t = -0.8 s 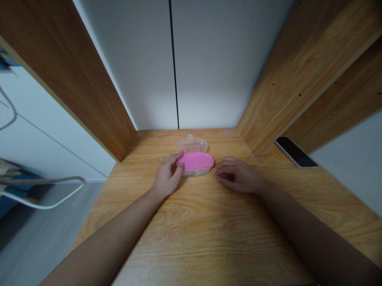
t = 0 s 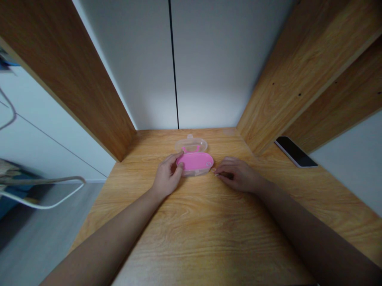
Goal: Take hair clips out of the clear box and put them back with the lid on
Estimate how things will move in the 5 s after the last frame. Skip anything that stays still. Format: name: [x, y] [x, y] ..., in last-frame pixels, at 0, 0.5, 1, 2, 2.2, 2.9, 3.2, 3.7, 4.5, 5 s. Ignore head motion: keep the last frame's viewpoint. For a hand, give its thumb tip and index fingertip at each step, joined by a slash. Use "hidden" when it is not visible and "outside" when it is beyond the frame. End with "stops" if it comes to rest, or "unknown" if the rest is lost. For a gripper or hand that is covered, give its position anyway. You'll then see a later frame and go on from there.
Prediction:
clear oval box with pink tray and hinged lid: [195, 161] [196, 162] [201, 166] [201, 166] [200, 165] [201, 166] [197, 163] [197, 163] [203, 167] [204, 167]
small pale hair clip: [215, 172] [218, 167] [217, 165] hidden hidden [212, 163] [212, 163] [212, 163] hidden hidden
left hand: [182, 163]/[185, 154] [183, 164]/[186, 155] [188, 171]/[192, 158] [188, 172]/[192, 158] [188, 171]/[192, 158] [187, 169]/[191, 157] [184, 165]/[187, 155] [184, 165]/[187, 156] [193, 176]/[195, 160] [194, 177]/[196, 160]
right hand: [220, 176]/[217, 177] [222, 168]/[216, 168] [220, 167]/[215, 166] [221, 172]/[212, 167] [221, 172]/[213, 167] [227, 162]/[221, 159] [223, 166]/[218, 163] [218, 171]/[214, 170] [220, 165]/[214, 163] [219, 164]/[214, 163]

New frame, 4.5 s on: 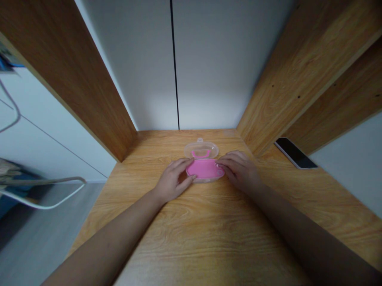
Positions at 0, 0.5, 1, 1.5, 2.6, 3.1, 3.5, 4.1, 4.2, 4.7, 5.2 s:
right hand: [221, 166]/[215, 164] [220, 165]/[215, 164] [218, 165]/[214, 164] [220, 167]/[217, 165] [221, 169]/[218, 167] [220, 171]/[214, 166] [217, 176]/[210, 171] [217, 176]/[211, 170] [218, 174]/[212, 168] [220, 170]/[216, 166] [219, 171]/[215, 166]

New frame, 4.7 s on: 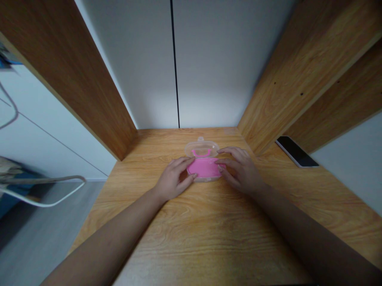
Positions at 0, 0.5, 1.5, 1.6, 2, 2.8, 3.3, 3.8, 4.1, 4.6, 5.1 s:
small dark hair clip: hidden hidden hidden hidden hidden hidden hidden hidden [229, 173] [228, 172] [224, 162]
right hand: [220, 168]/[216, 164] [220, 169]/[215, 164] [217, 173]/[211, 164] [216, 174]/[210, 164] [222, 168]/[213, 161] [235, 176]/[229, 173] [229, 171]/[227, 170] [231, 174]/[230, 174] [232, 175]/[227, 170] [233, 175]/[230, 173] [227, 164]/[226, 163]

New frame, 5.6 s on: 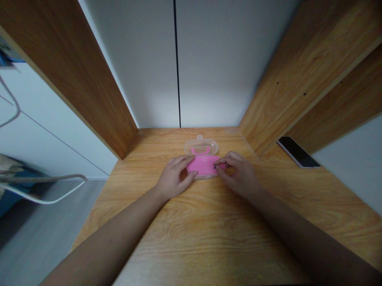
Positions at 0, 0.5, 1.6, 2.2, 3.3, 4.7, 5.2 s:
left hand: [195, 173]/[196, 158] [195, 173]/[196, 158] [195, 173]/[196, 158] [195, 173]/[196, 157] [195, 174]/[183, 144] [199, 177]/[200, 157] [205, 177]/[199, 158]
right hand: [218, 166]/[215, 167] [218, 167]/[216, 168] [213, 182]/[204, 174] [218, 175]/[212, 167] [212, 174]/[220, 144] [208, 184]/[213, 163] [208, 177]/[213, 163]

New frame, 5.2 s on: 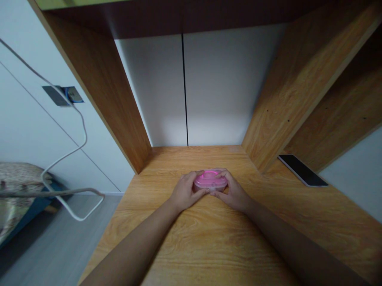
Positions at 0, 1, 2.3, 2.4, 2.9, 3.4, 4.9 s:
clear oval box with pink tray and hinged lid: [211, 180] [212, 179] [211, 179] [211, 179] [211, 179] [212, 179] [257, 165]
left hand: [209, 191]/[204, 174] [209, 191]/[204, 173] [208, 190]/[203, 173] [208, 190]/[203, 173] [209, 191]/[204, 173] [209, 190]/[204, 173] [200, 184]/[197, 180]
right hand: [212, 192]/[216, 179] [212, 191]/[216, 178] [212, 189]/[216, 178] [211, 190]/[216, 178] [213, 190]/[217, 179] [212, 189]/[216, 178] [248, 168]/[267, 162]

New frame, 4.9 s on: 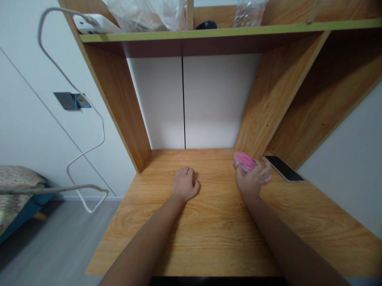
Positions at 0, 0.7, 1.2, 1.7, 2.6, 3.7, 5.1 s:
left hand: [196, 181]/[194, 177] [197, 182]/[193, 184] [197, 181]/[191, 187] [199, 182]/[191, 187] stops
right hand: [238, 165]/[253, 160] [218, 186]/[222, 190] [218, 185]/[222, 190] [217, 185]/[221, 189] [217, 184]/[221, 187] [218, 178]/[224, 179] [219, 175]/[225, 177]

